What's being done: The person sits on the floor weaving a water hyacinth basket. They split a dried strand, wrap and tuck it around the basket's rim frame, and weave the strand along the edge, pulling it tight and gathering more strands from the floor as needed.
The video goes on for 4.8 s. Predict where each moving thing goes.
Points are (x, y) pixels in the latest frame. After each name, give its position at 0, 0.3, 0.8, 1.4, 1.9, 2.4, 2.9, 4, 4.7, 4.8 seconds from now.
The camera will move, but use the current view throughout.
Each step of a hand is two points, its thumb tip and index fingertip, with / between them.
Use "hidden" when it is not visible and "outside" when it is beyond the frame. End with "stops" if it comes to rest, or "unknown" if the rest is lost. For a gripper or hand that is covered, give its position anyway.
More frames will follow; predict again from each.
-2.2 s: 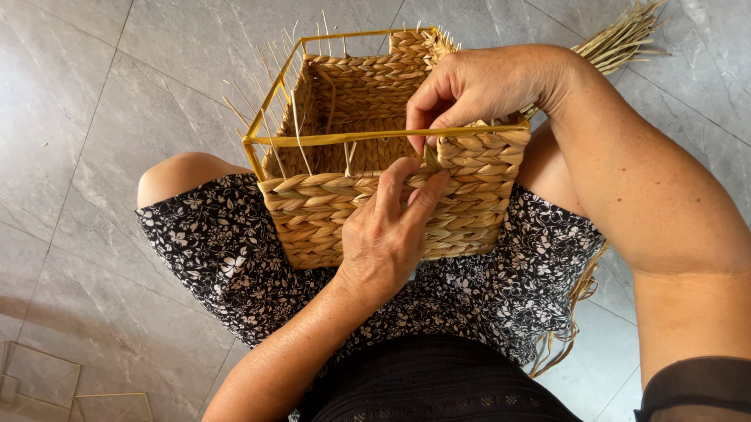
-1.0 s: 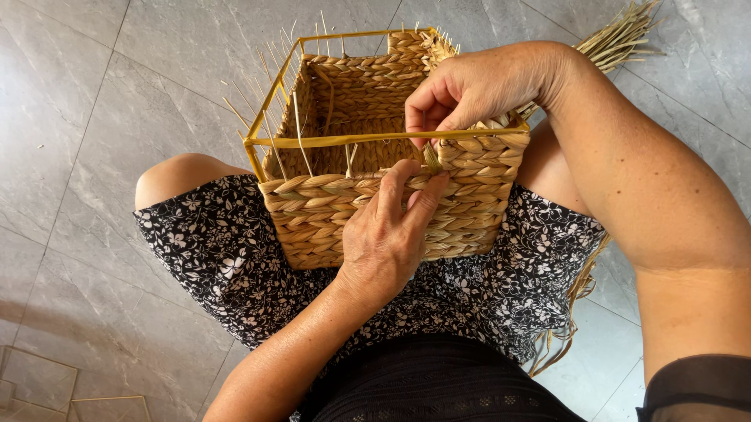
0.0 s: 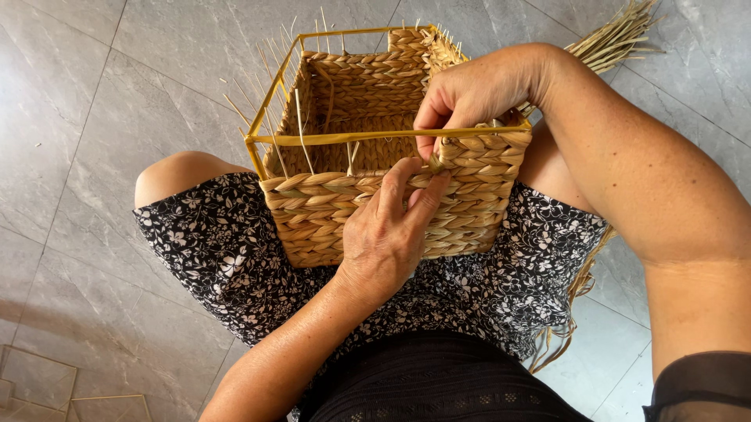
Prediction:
left hand: (423, 199)/(443, 168) (415, 198)/(440, 170) (436, 183)/(431, 169) (441, 196)/(442, 169) (434, 178)/(426, 170) (436, 154)/(427, 163) (430, 167)/(433, 170) (424, 163)/(430, 171) stops
right hand: (434, 169)/(428, 173) (429, 166)/(426, 172) (430, 167)/(426, 174) (434, 170)/(432, 173) (421, 169)/(420, 174) (428, 140)/(422, 143) (467, 181)/(464, 170) (449, 176)/(451, 168) stops

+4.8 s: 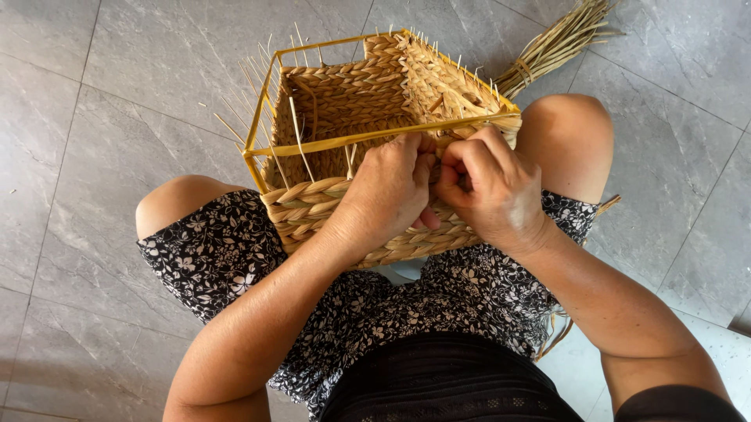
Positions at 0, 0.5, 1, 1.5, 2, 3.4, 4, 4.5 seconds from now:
short water hyacinth strand end: hidden (445, 166) (453, 173) (439, 181) (420, 181) hidden hidden hidden
left hand: (425, 158)/(434, 162) (424, 162)/(433, 164) (419, 179)/(434, 161) (404, 176)/(396, 123) (406, 178)/(392, 163) (408, 191)/(412, 170) (405, 178)/(398, 170) (422, 149)/(408, 165)
right hand: (450, 164)/(455, 161) (457, 184)/(461, 163) (470, 178)/(474, 176) (460, 188)/(448, 179) (434, 182)/(438, 169) (436, 184)/(432, 174) (429, 182)/(428, 172) (422, 176)/(430, 168)

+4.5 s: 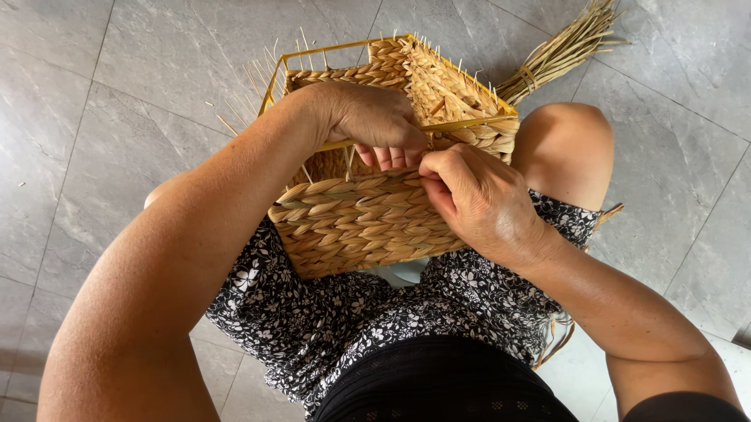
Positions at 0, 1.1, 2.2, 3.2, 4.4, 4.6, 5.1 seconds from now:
woven water hyacinth basket: (381, 161) (381, 159) (379, 163) (368, 171) (369, 154) (369, 160) (348, 159)
left hand: (427, 152)/(413, 167) (427, 119)/(420, 159) (411, 173)/(393, 181) (255, 188)/(230, 152) (297, 147)/(269, 126) (299, 162)/(274, 143) (238, 199)/(232, 183)
right hand: (427, 177)/(435, 169) (428, 182)/(434, 166) (477, 147)/(487, 134) (463, 135)/(485, 79) (546, 234)/(579, 224) (554, 220)/(592, 212) (578, 184)/(580, 184)

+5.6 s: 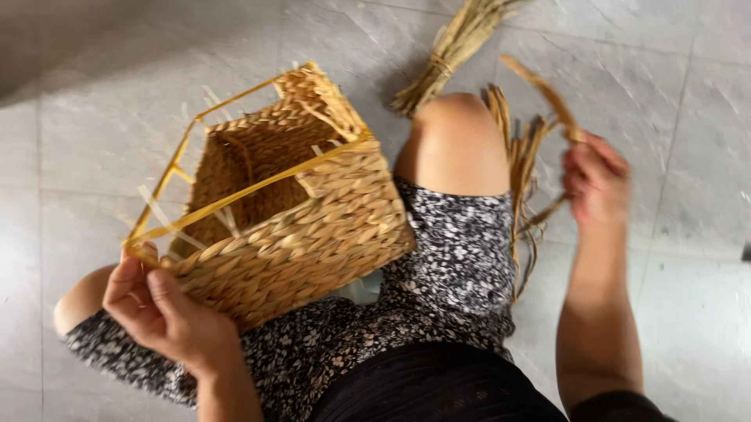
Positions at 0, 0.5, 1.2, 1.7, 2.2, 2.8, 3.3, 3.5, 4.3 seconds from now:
woven water hyacinth basket: (282, 205) (290, 190) (290, 190) (290, 190) (290, 190) (294, 189) (298, 189) (294, 189) (288, 192)
dried water hyacinth strand: (571, 131) (374, 279) (353, 269) (391, 241) (361, 187) (295, 194) (241, 227) (234, 224) (247, 349)
left hand: (146, 275)/(131, 269) (327, 278)/(342, 257) (259, 301)/(269, 295) (254, 298)/(258, 289) (235, 234)/(226, 199) (239, 223)/(231, 229) (188, 289)/(186, 293) (171, 285)/(166, 287) (208, 293)/(214, 287)
right hand: (575, 137)/(571, 122) (442, 279)/(428, 261) (415, 255)/(410, 250) (427, 240)/(412, 232) (401, 194)/(386, 174) (316, 189)/(328, 182) (268, 204)/(275, 197) (274, 208)/(282, 199) (251, 229)/(226, 214)

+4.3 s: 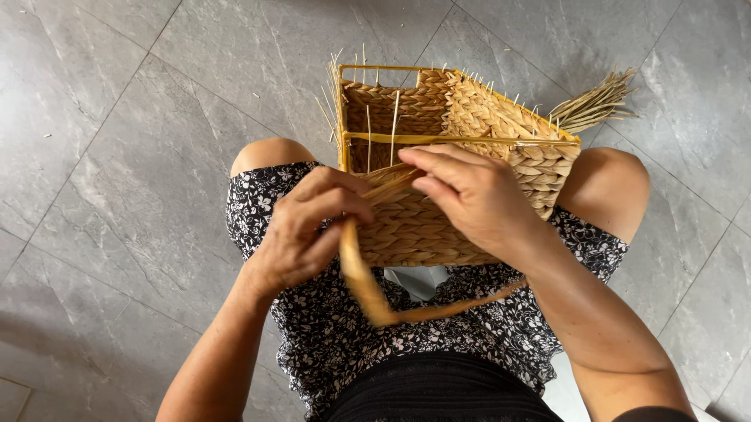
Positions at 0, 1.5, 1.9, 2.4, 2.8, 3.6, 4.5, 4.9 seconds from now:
woven water hyacinth basket: (444, 168) (447, 168) (445, 168) (446, 166) (447, 167) (401, 176) (374, 180) (402, 182)
dried water hyacinth strand: (366, 287) (225, 227) (271, 214) (358, 173) (258, 223) (284, 197) (253, 193) (285, 201)
dried water hyacinth strand: hidden hidden hidden hidden hidden hidden (594, 250) (630, 237)
left hand: (356, 220)/(365, 217) (321, 184)/(314, 180) (367, 208)/(360, 185) (343, 168)/(349, 151) (380, 186)/(375, 170) (246, 173)/(241, 158) (225, 153)/(224, 147) (240, 174)/(235, 165)
right hand: (418, 182)/(406, 159) (396, 164)/(403, 161) (427, 144)/(426, 141) (380, 162)/(383, 149) (384, 159)/(382, 148) (722, 176)/(704, 179) (578, 239)/(580, 242) (631, 241)/(631, 235)

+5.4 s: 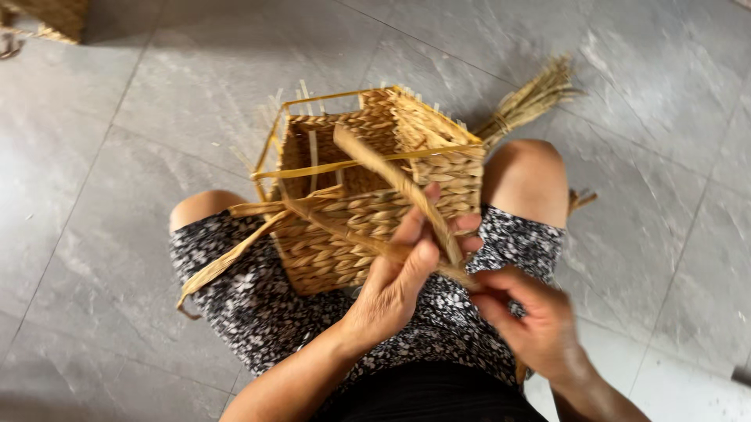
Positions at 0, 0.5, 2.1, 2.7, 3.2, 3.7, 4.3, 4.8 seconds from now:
dried water hyacinth strand: (241, 249) (241, 249) (229, 241) (173, 271) (173, 271) (173, 271) (158, 292) (163, 288)
dried water hyacinth strand: (405, 188) (413, 227) (535, 194) (407, 299) (229, 271) outside (171, 240) (165, 246)
dried water hyacinth strand: (364, 240) (374, 247) (486, 164) (486, 164) hidden hidden hidden hidden
left hand: (424, 250)/(432, 189) (405, 260)/(432, 254) (204, 257)/(193, 254) (339, 249)/(339, 232) outside outside (282, 204)/(275, 194) (284, 217)/(274, 196)
right hand: (479, 301)/(479, 283) (427, 215)/(416, 193) (651, 94)/(657, 82) (349, 237)/(354, 220) (349, 277)/(329, 251) (341, 199)/(331, 173) (329, 208)/(326, 203) (301, 179)/(306, 179)

